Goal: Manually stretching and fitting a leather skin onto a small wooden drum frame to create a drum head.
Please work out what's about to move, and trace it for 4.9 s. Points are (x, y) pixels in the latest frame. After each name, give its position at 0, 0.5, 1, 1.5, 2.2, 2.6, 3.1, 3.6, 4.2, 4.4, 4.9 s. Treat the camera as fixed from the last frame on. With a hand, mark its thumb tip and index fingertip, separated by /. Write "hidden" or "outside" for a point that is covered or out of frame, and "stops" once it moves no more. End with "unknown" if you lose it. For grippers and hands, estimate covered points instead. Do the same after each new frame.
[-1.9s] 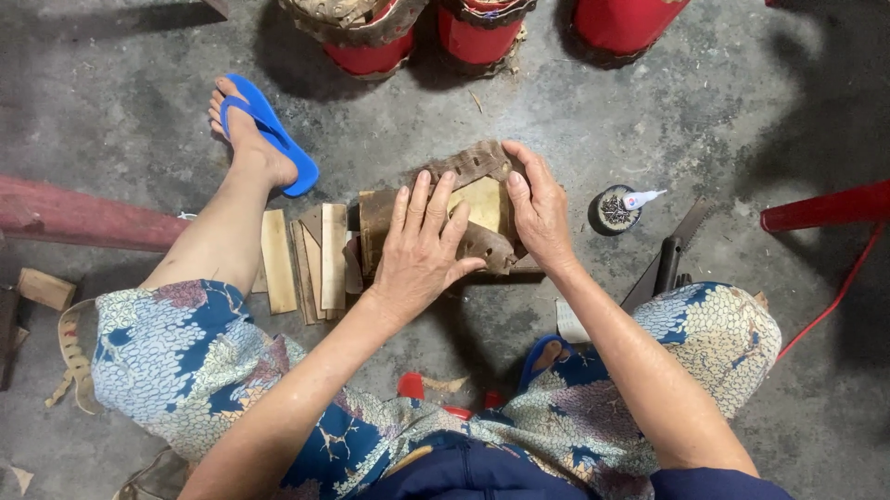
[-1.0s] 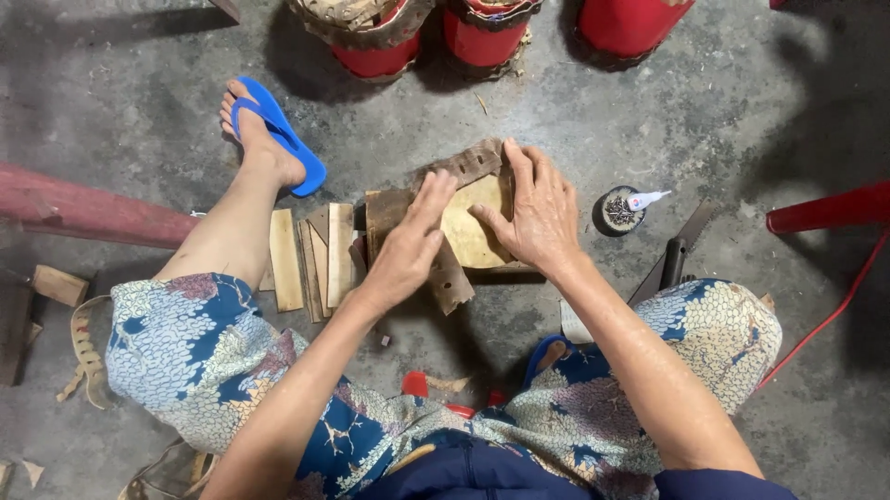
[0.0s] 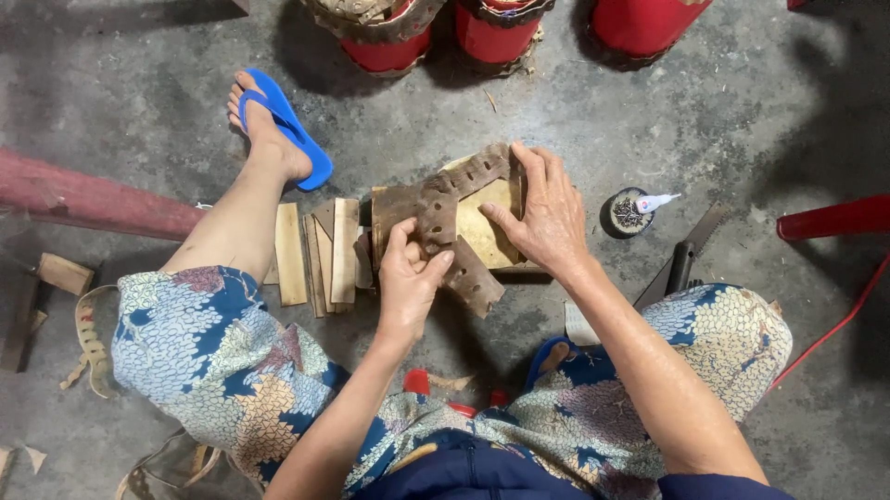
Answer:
perforated brown leather strip: (466, 174) (468, 169) (472, 166) (471, 167) (471, 166) (472, 167) (474, 168) (483, 173) (488, 163) (486, 161) (495, 150)
left hand: (452, 253)/(420, 216) (440, 242)/(406, 190) (436, 243)/(414, 185) (431, 231)/(413, 187) (439, 236)/(420, 216) (444, 228)/(414, 188) (453, 233)/(465, 218) (452, 238)/(469, 198) (445, 215)/(445, 169) (440, 195)/(399, 142) (452, 181)/(463, 151)
right hand: (483, 207)/(514, 145) (527, 169)/(517, 140) (530, 193)/(526, 137) (526, 191)/(524, 138) (526, 190)/(524, 138) (527, 191)/(525, 138) (529, 195)/(526, 142) (533, 211)/(535, 152) (534, 201)/(539, 148) (539, 193)/(550, 138) (545, 183)/(546, 139)

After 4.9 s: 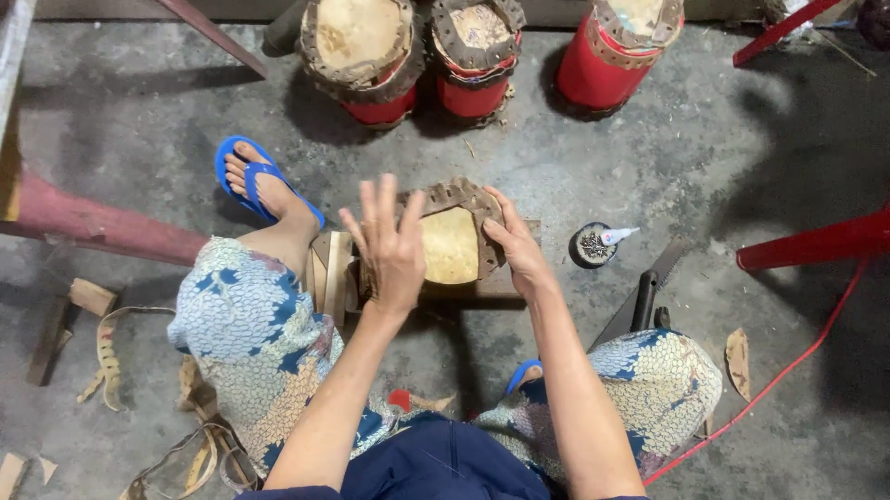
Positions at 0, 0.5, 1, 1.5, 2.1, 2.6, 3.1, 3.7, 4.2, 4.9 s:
left hand: (413, 219)/(420, 196) (505, 270)/(494, 261) (501, 256)/(488, 261) (493, 250)/(486, 253) (492, 253)/(487, 258) (379, 226)/(379, 221) (374, 216)/(375, 219) (404, 243)/(396, 227) (403, 243)/(392, 223) (412, 244)/(395, 231)
right hand: (489, 220)/(492, 186) (505, 205)/(493, 187) (514, 207)/(501, 192) (528, 216)/(516, 202) (491, 230)/(499, 207) (501, 228)/(507, 200) (496, 229)/(505, 203) (498, 227)/(507, 201) (503, 227)/(510, 195) (493, 226)/(506, 194)

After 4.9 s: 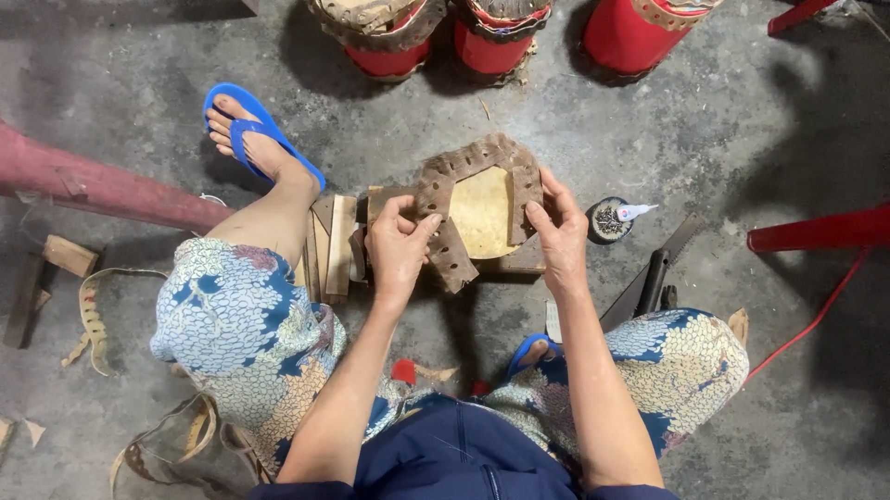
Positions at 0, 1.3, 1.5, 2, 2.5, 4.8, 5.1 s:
perforated brown leather strip: (474, 156) (476, 150) (475, 150) (477, 150) (478, 158) (490, 140) (487, 140)
left hand: (438, 218)/(417, 203) (434, 215)/(419, 218) (435, 213)/(420, 218) (434, 214)/(422, 217) (432, 215)/(422, 220) (428, 212)/(417, 211) (419, 213)/(422, 217)
right hand: (529, 202)/(544, 167) (535, 214)/(547, 179) (535, 213)/(547, 177) (546, 189)/(547, 162) (542, 203)/(542, 180) unknown

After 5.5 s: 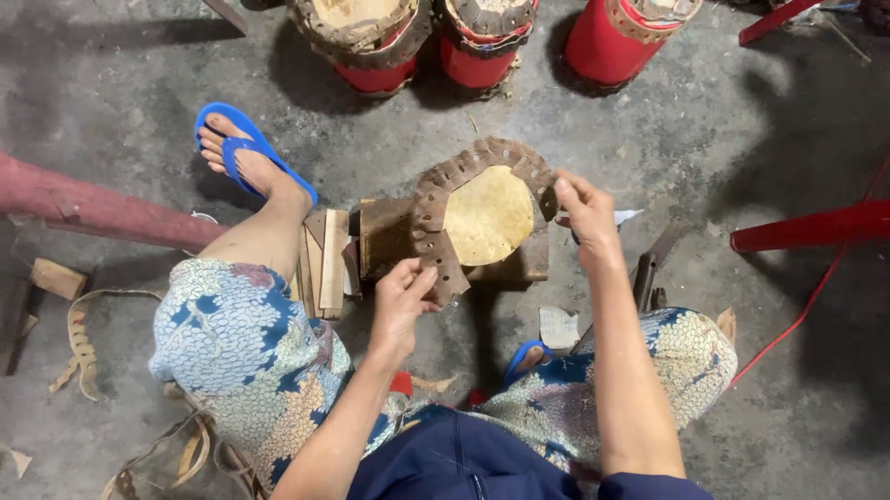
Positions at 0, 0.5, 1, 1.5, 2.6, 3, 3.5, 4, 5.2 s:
perforated brown leather strip: (476, 156) (469, 157) (465, 158) (466, 158) (469, 155) (498, 211) (517, 278) (484, 238) (489, 249)
left hand: (435, 268)/(434, 262) (417, 250)/(415, 238) (419, 249)/(412, 239) (425, 248)/(418, 243) (415, 246)/(401, 221) (434, 231)/(436, 213) (399, 223)/(401, 185) (419, 222)/(384, 184) (508, 239)/(500, 238)
right hand: (558, 180)/(558, 172) (548, 205)/(548, 195) (539, 206)/(537, 198) (540, 204)/(538, 196) (546, 199)/(544, 189) (589, 197)/(595, 190) (628, 224)/(630, 214) (580, 194)/(560, 179) (519, 243)/(518, 234)

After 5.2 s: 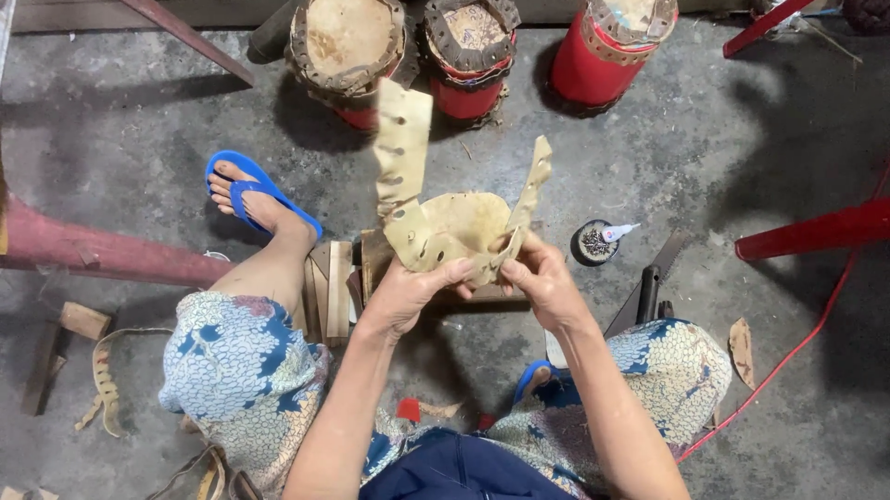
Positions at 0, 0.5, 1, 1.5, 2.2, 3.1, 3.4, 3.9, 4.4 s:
perforated brown leather strip: (470, 268) (475, 247) (478, 261) (484, 264) (484, 277) (487, 214) (471, 207) (454, 202) (453, 201)
left hand: (483, 258)/(476, 258) (428, 222)/(436, 212) (469, 274)/(462, 285) (466, 255)/(466, 279) (473, 265)/(473, 268) (433, 253)/(437, 214) (424, 237)/(418, 211) (414, 231)/(402, 213) (415, 233)/(399, 217)
right hand: (500, 261)/(500, 253) (521, 246)/(521, 251) (507, 246)/(505, 256) (524, 235)/(523, 248) (509, 249)/(507, 256) (544, 234)/(548, 198) (519, 231)/(527, 198) (500, 220)/(503, 199) (501, 215)/(503, 197)

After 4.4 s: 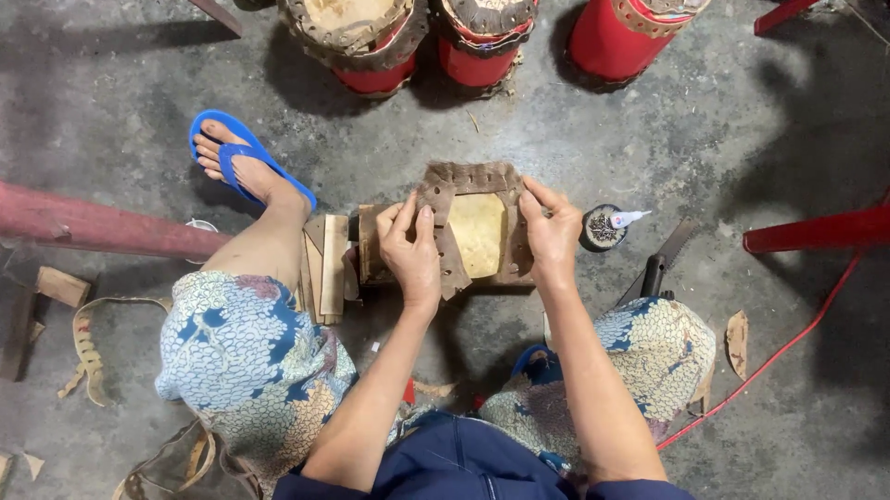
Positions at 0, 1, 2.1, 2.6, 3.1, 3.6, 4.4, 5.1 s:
left hand: (429, 211)/(413, 193) (427, 209)/(416, 193) (455, 220)/(464, 202) (457, 283)/(477, 246) (442, 268)/(472, 241) (462, 270)/(477, 220) (463, 273)/(485, 207) (470, 268)/(461, 230)
right hand: (523, 196)/(526, 177) (525, 196)/(528, 177) (531, 196)/(517, 178) (533, 198)/(518, 181) (534, 199)/(520, 181) (534, 198)/(518, 179) (485, 214)/(514, 187) (503, 219)/(514, 181)

